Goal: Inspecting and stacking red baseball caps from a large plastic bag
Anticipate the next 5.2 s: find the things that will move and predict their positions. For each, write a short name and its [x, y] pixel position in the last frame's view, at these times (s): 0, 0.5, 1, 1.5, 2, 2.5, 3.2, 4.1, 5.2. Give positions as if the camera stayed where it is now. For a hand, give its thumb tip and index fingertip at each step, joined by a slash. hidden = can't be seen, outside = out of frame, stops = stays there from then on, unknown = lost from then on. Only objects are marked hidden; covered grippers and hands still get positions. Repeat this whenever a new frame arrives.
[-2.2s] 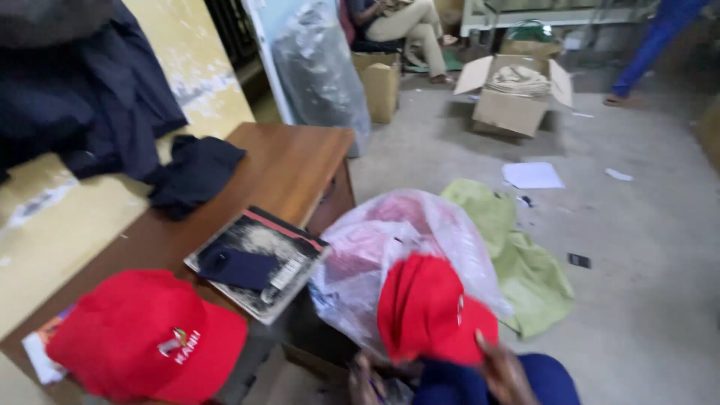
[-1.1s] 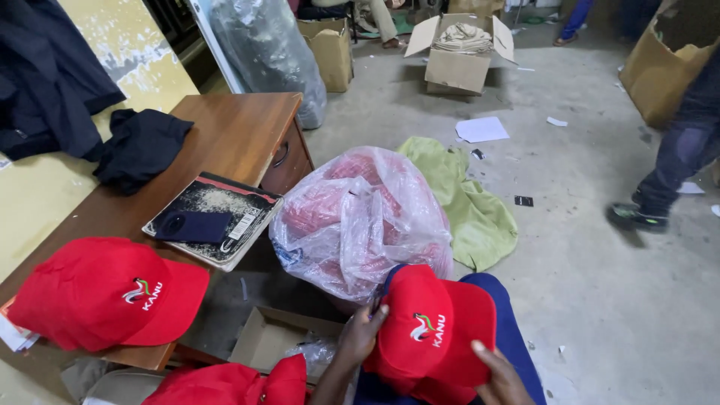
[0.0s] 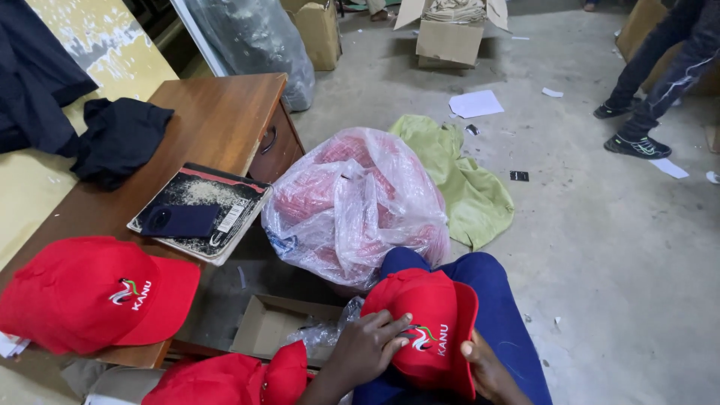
small purple thread snips: [404, 334] [406, 336] [405, 339] [404, 335] [413, 347] [417, 346] [417, 344] [426, 345] [423, 346]
left hand: [402, 341]/[408, 319] [399, 341]/[409, 323] [403, 343]/[411, 323] [402, 340]/[410, 325] [410, 353]/[416, 332] [414, 352]/[420, 335] [415, 348]/[423, 334] [425, 351]/[425, 331] [420, 346]/[428, 331]
right hand: [464, 346]/[444, 318] [462, 343]/[442, 317] [461, 351]/[445, 321] [461, 349]/[444, 319] [469, 324]/[444, 318] [462, 326]/[444, 312] [457, 327]/[449, 310] [460, 333]/[444, 321] [459, 338]/[442, 322]

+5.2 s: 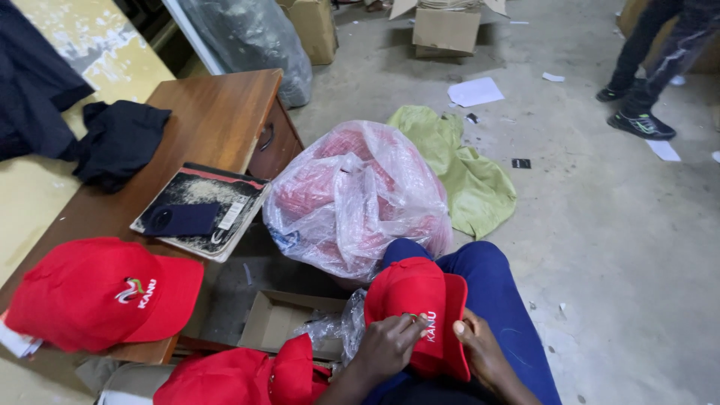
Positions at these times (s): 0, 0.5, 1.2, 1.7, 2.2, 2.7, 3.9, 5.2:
left hand: [418, 332]/[425, 318] [419, 332]/[424, 314] [420, 340]/[423, 319] [421, 342]/[423, 321] [413, 340]/[423, 322] [417, 338]/[424, 321] [421, 344]/[424, 330] [404, 334]/[409, 315]
right hand: [456, 324]/[440, 309] [451, 329]/[440, 305] [459, 318]/[443, 302] [457, 316]/[443, 303] [457, 318]/[444, 304] [457, 316]/[442, 303] [463, 311]/[442, 314] [467, 309]/[450, 303]

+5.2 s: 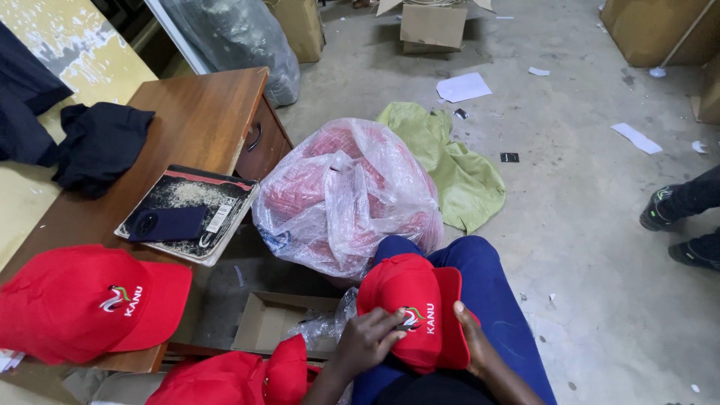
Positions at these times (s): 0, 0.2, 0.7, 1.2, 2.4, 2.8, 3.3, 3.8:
red KANU baseball cap: [414, 312] [414, 311] [414, 311] [414, 312] [414, 318] [370, 299] [76, 312] [76, 303]
red KANU baseball cap: hidden hidden hidden hidden hidden [445, 332] [387, 317] [387, 317]
small purple thread snips: [402, 326] [402, 326] [393, 318] [387, 330] hidden hidden hidden [167, 327]
left hand: [399, 331]/[402, 311] [402, 331]/[402, 311] [395, 325]/[396, 307] [409, 336]/[405, 304] [422, 353]/[421, 322] [396, 348]/[397, 318] [173, 317]/[161, 297] [181, 311]/[157, 308]
right hand: [460, 303]/[444, 298] [467, 306]/[450, 298] [466, 309]/[445, 305] [461, 304]/[438, 299] [472, 318]/[445, 308] [431, 324]/[413, 304] [447, 308]/[420, 302] [434, 335]/[426, 328]

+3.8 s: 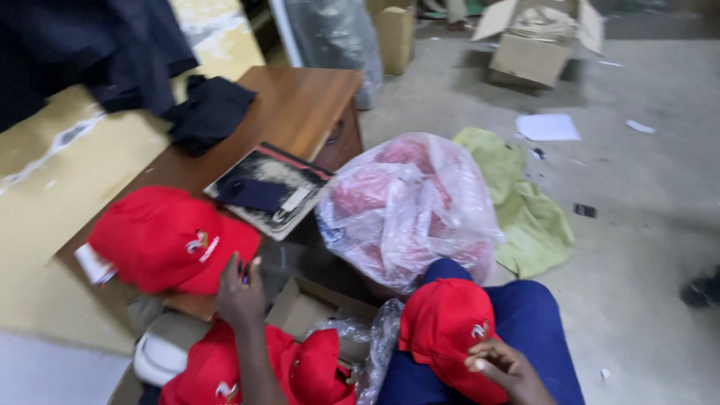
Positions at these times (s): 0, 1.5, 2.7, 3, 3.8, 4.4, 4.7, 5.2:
red KANU baseball cap: [452, 334] [468, 298] [447, 281] [464, 298] [486, 327] [491, 335] [477, 320] [466, 308]
small purple thread snips: [243, 273] hidden [363, 287] [381, 302] [410, 328] [412, 337] [399, 319] [386, 318]
left hand: [257, 263]/[239, 255] [481, 351]/[485, 318] [386, 288]/[386, 296] [407, 306]/[408, 286] [433, 339]/[440, 320] [435, 344]/[438, 324] [423, 331]/[427, 312] [411, 322]/[408, 304]
right hand: [480, 365]/[472, 355] [497, 331]/[486, 314] [457, 352]/[464, 327] [452, 351]/[447, 334] [480, 304]/[472, 304] [467, 326]/[456, 316] [493, 313]/[484, 310] [540, 311]/[552, 304]

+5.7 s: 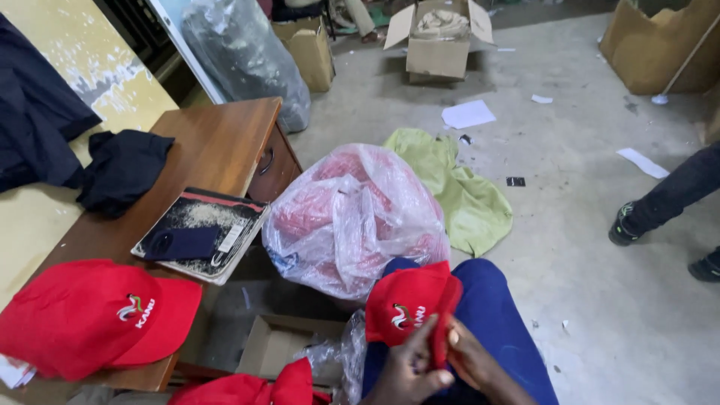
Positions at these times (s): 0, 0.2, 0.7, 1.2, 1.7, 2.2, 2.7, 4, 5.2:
red KANU baseball cap: [413, 307] [420, 317] [426, 316] [426, 319] [420, 322] [422, 327] stops
small purple thread snips: [371, 349] [387, 353] [429, 362] [386, 323] [404, 340] [409, 343] [413, 343] stops
left hand: [442, 380]/[430, 318] [447, 386]/[447, 321] [438, 373]/[456, 334] [398, 338]/[390, 301] [410, 352]/[414, 327] [410, 350]/[413, 332] [411, 351]/[418, 335] [414, 352]/[417, 334] [417, 350]/[423, 338]
right hand: [453, 332]/[426, 313] [463, 331]/[435, 319] [493, 339]/[449, 330] [471, 333]/[447, 317] [467, 324]/[447, 318] [465, 317]/[442, 314] [462, 319]/[444, 316] [453, 330]/[432, 327] [453, 327]/[440, 324]

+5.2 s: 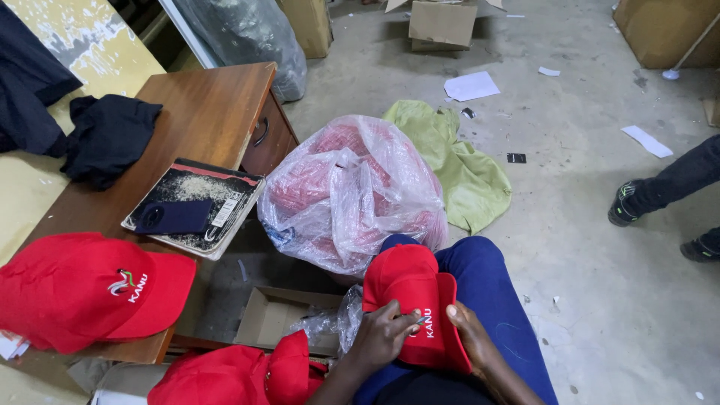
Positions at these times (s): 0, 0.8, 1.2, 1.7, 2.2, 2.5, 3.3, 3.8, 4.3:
small purple thread snips: [414, 322] [417, 319] [416, 320] [419, 329] [421, 327] [426, 328] [423, 330] [422, 336] [422, 335]
left hand: [413, 326]/[419, 315] [413, 327]/[416, 311] [413, 327]/[419, 313] [418, 336]/[421, 321] [417, 335]/[421, 322] [422, 336]/[425, 320] [417, 336]/[421, 326] [418, 343]/[420, 327] [419, 342]/[421, 328]
right hand: [450, 304]/[436, 301] [449, 306]/[438, 300] [450, 304]/[435, 300] [456, 297]/[436, 296] [454, 299]/[431, 298] [455, 299]/[448, 294] [456, 299]/[447, 295] [463, 297]/[447, 293] [463, 296]/[446, 291]

